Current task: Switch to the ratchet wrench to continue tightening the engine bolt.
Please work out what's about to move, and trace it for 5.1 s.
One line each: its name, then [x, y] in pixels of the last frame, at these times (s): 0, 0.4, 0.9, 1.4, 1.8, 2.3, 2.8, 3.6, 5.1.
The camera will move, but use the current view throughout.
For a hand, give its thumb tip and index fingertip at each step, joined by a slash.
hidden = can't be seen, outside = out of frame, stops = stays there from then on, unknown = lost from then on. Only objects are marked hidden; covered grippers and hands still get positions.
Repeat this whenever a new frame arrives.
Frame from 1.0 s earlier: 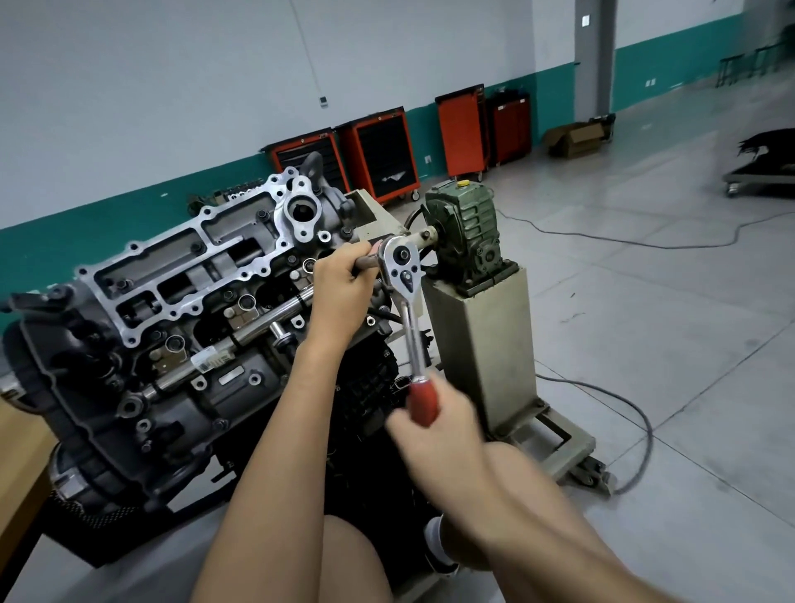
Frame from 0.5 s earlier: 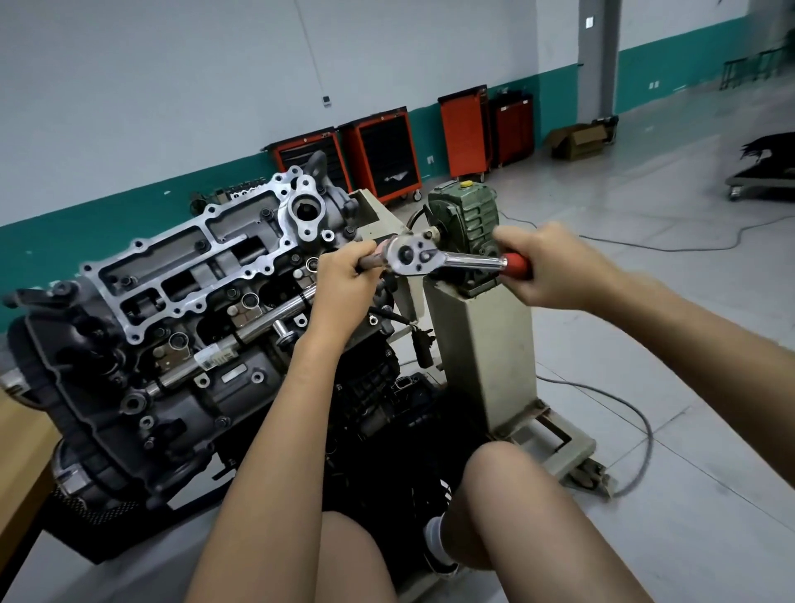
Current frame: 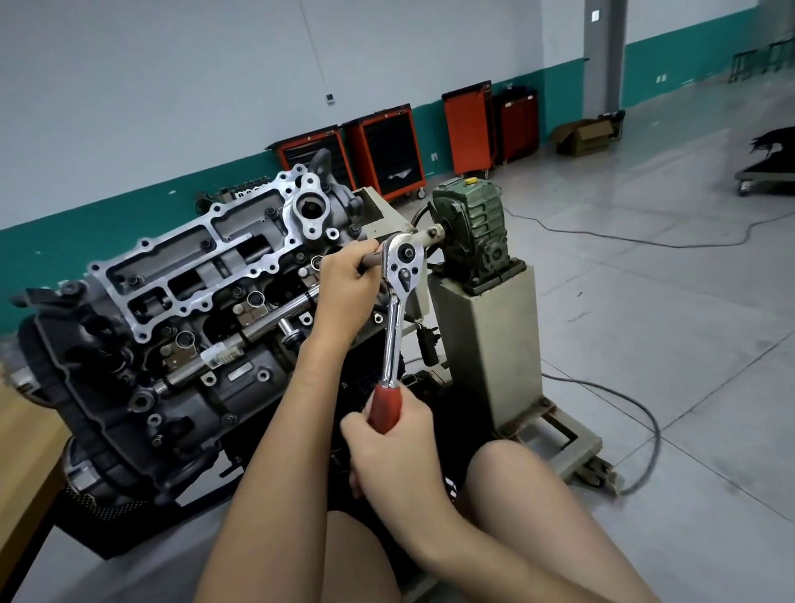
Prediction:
red-handled ratchet wrench: [390, 367] [500, 261] [404, 364] [487, 288] [407, 366] [474, 322] [484, 308] [490, 293] [448, 324]
chrome extension bar with socket: [366, 261] [374, 260] [370, 261] [371, 261] [370, 262] [372, 260] [373, 260] [371, 260] [372, 243]
left hand: [377, 265]/[370, 280] [381, 254]/[379, 277] [375, 264]/[370, 282] [377, 254]/[378, 275] [380, 259]/[376, 277] [374, 259]/[375, 277] [383, 255]/[378, 276] [373, 263]/[378, 275] [373, 239]/[383, 256]
right hand: [358, 427]/[377, 429] [514, 281]/[519, 274] [364, 425]/[388, 426] [496, 321]/[504, 315] [384, 425]/[406, 427] [469, 358]/[485, 357] [496, 329]/[507, 328] [505, 310]/[511, 304] [417, 354]/[443, 367]

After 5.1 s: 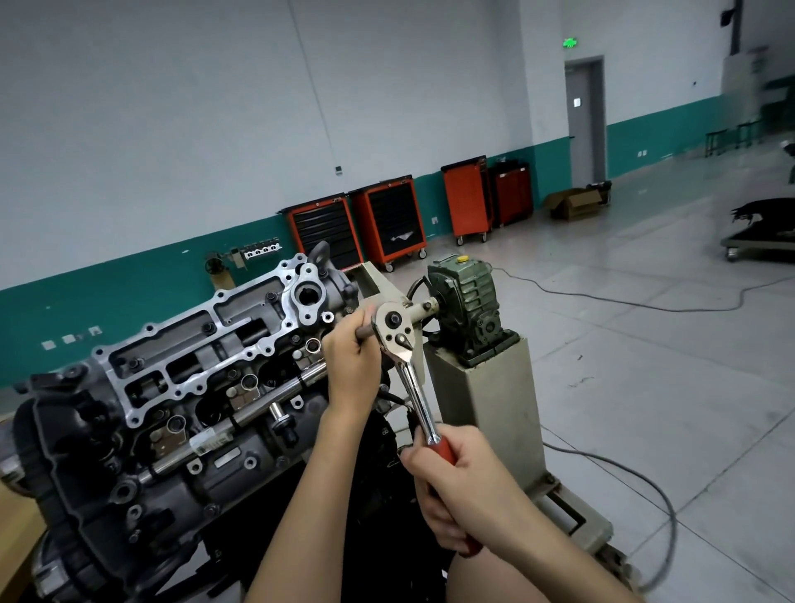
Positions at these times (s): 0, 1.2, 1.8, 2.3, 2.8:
red-handled ratchet wrench: [427, 425] [399, 459] outside hidden hidden
chrome extension bar with socket: [361, 333] [166, 402] outside hidden hidden
left hand: [363, 328]/[370, 348] [292, 370]/[244, 401] outside unknown
right hand: [397, 455]/[422, 472] [378, 339]/[391, 409] outside unknown

